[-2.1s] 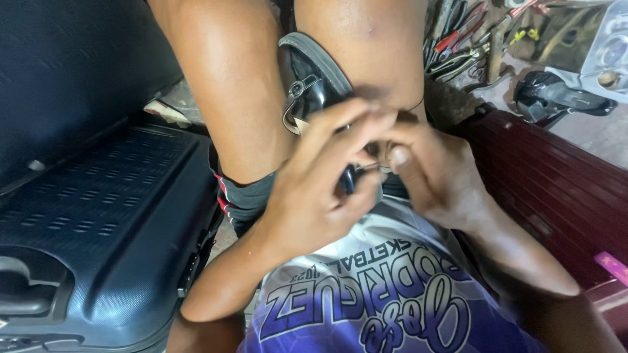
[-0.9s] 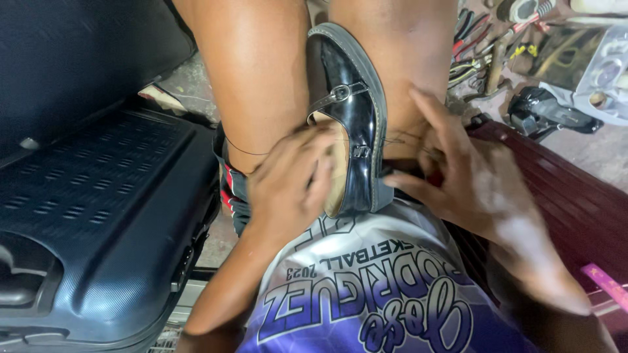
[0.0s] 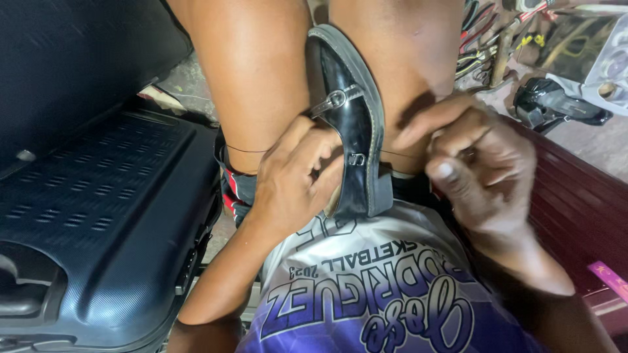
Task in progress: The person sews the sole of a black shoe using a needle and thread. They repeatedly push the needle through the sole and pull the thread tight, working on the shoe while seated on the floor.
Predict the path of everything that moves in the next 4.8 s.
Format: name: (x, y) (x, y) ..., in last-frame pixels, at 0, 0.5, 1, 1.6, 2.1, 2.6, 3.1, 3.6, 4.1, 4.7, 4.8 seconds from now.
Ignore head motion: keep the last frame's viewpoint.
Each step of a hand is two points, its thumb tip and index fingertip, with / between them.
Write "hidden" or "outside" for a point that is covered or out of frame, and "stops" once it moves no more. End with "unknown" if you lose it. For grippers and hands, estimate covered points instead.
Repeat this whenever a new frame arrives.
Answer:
stitching awl needle with handle: (461, 157) (389, 132) (440, 108) (406, 141) (405, 141) (409, 132) (422, 133) (417, 138) (425, 136) (409, 143) (403, 145)
thin black thread: (397, 153) (434, 107) (399, 121) (414, 109) (248, 154) (245, 152) (250, 152) (245, 151) (283, 165) (319, 159) (320, 167)
left hand: (341, 158)/(335, 144) (353, 157)/(326, 166) (360, 164)/(341, 137) (351, 165)/(343, 135) (348, 157)/(351, 127) (347, 154)/(347, 136) (354, 160)/(344, 147) (328, 159)/(322, 146) (235, 178)/(233, 170) (287, 151)/(301, 162) (306, 149)/(320, 153)
right hand: (431, 154)/(432, 166) (376, 144)/(393, 156) (461, 110)/(438, 107) (421, 144)/(397, 122) (422, 142)/(401, 133) (399, 134)/(391, 130) (409, 139)/(397, 136) (396, 138)/(395, 135) (405, 136)/(404, 137) (390, 137)/(390, 138) (391, 145)/(389, 139)

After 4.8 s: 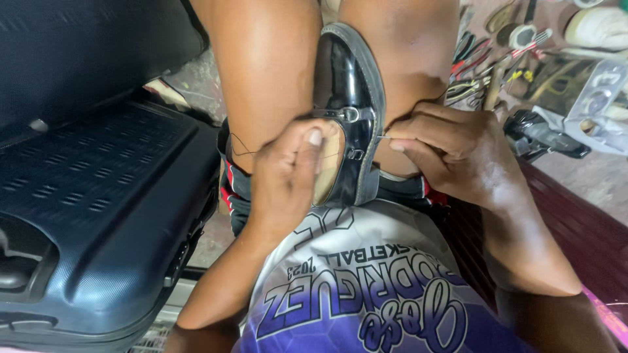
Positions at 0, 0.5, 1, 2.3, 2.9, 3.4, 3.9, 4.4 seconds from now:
black buckled leather shoe: (349, 118) (355, 109) (357, 108) (381, 96) (374, 98) (378, 100) (365, 117) (358, 109)
stitching awl needle with handle: (410, 140) (406, 133) (405, 135) (430, 139) (447, 114) (469, 125) (439, 152) (410, 140)
thin black thread: (329, 154) (254, 136) (252, 137) (406, 139) (413, 127) (425, 120) (408, 136) (330, 139)
left hand: (318, 135)/(329, 142) (346, 141)/(348, 139) (349, 140)/(352, 138) (387, 152)/(401, 114) (405, 166)/(417, 82) (413, 162)/(424, 76) (329, 151)/(337, 135) (284, 149)/(251, 182)
right hand: (398, 140)/(397, 134) (401, 134)/(405, 133) (382, 141)/(414, 141) (414, 141)/(424, 133) (461, 111)/(456, 118) (490, 131)/(485, 115) (411, 162)/(423, 116) (355, 150)/(398, 106)

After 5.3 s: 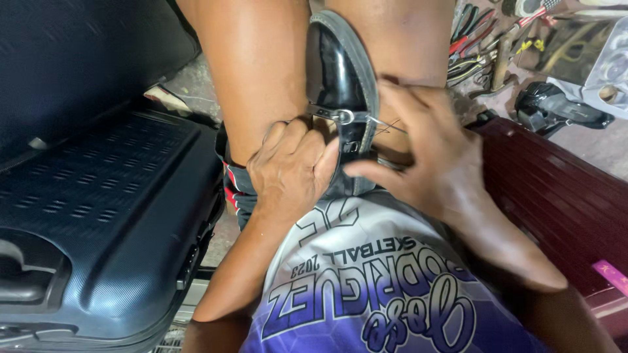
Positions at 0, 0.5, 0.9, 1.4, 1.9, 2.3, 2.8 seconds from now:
black buckled leather shoe: (343, 108) (345, 104) (350, 103) (357, 104) (356, 106) (346, 128) (348, 125)
stitching awl needle with handle: (397, 128) (413, 120) (479, 118) (459, 120) (445, 122) (409, 148) (401, 139)
thin black thread: (387, 127) (387, 132) (410, 126) (396, 129) (408, 113) (429, 101) (421, 103)
left hand: (338, 138)/(321, 144) (313, 150)/(302, 155) (345, 133)/(331, 131) (350, 136)/(328, 139) (370, 142)/(357, 135) (353, 159)/(349, 137) (353, 160)/(346, 146)
right hand: (359, 173)/(397, 90) (374, 144)/(399, 108) (460, 119)/(454, 130) (434, 98)/(435, 125) (463, 125)/(446, 112) (406, 144)/(391, 126) (399, 139)/(379, 122)

